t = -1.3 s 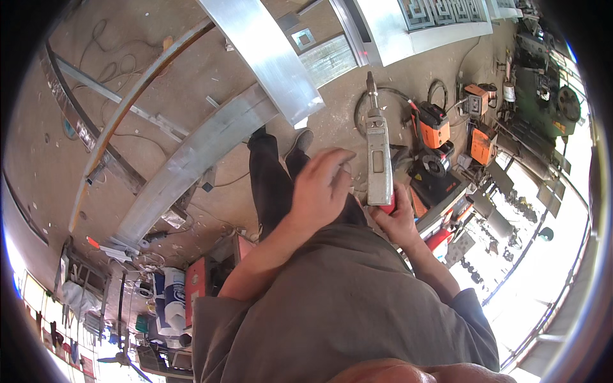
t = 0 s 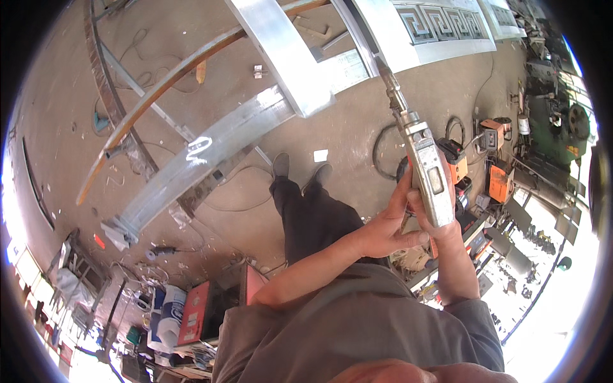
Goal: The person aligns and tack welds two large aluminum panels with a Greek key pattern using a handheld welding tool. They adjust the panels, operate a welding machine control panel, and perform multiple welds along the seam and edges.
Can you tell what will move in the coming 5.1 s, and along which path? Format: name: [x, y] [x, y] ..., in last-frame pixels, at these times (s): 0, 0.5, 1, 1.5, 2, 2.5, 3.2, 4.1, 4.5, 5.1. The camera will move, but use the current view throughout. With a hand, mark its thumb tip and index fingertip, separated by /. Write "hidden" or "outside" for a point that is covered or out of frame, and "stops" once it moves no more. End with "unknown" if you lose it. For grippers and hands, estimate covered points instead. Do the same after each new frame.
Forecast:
handheld laser welding gun: [427, 168] [412, 150] [404, 136] [400, 135] [397, 133] [397, 133] [397, 133] [399, 138] [400, 141] [401, 144]
left hand: [425, 241]/[410, 169] [299, 123]/[287, 107] [276, 95]/[264, 87] stops
right hand: [406, 190]/[430, 150] [398, 167]/[414, 131] [394, 155]/[409, 117] [391, 150]/[406, 112] [388, 152]/[403, 110] [387, 150]/[400, 110] [387, 148]/[402, 114] [389, 152]/[405, 119] [388, 158]/[405, 119] [389, 161]/[404, 124]

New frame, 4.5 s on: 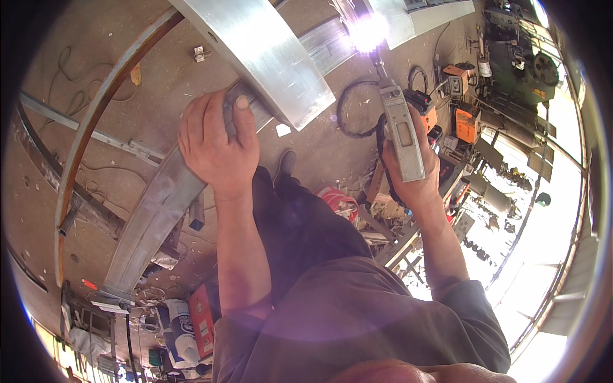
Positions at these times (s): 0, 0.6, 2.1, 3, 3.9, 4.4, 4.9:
handheld laser welding gun: [401, 129] [402, 133] [406, 148] outside outside outside outside
left hand: [240, 97]/[223, 92] [240, 97]/[223, 92] [232, 91]/[222, 88] [254, 103]/[238, 96] [242, 98]/[230, 90] [82, 88]/[73, 91] [77, 104]/[74, 103]
right hand: [388, 148]/[407, 104] [389, 151]/[406, 109] [394, 166]/[413, 120] outside outside unknown

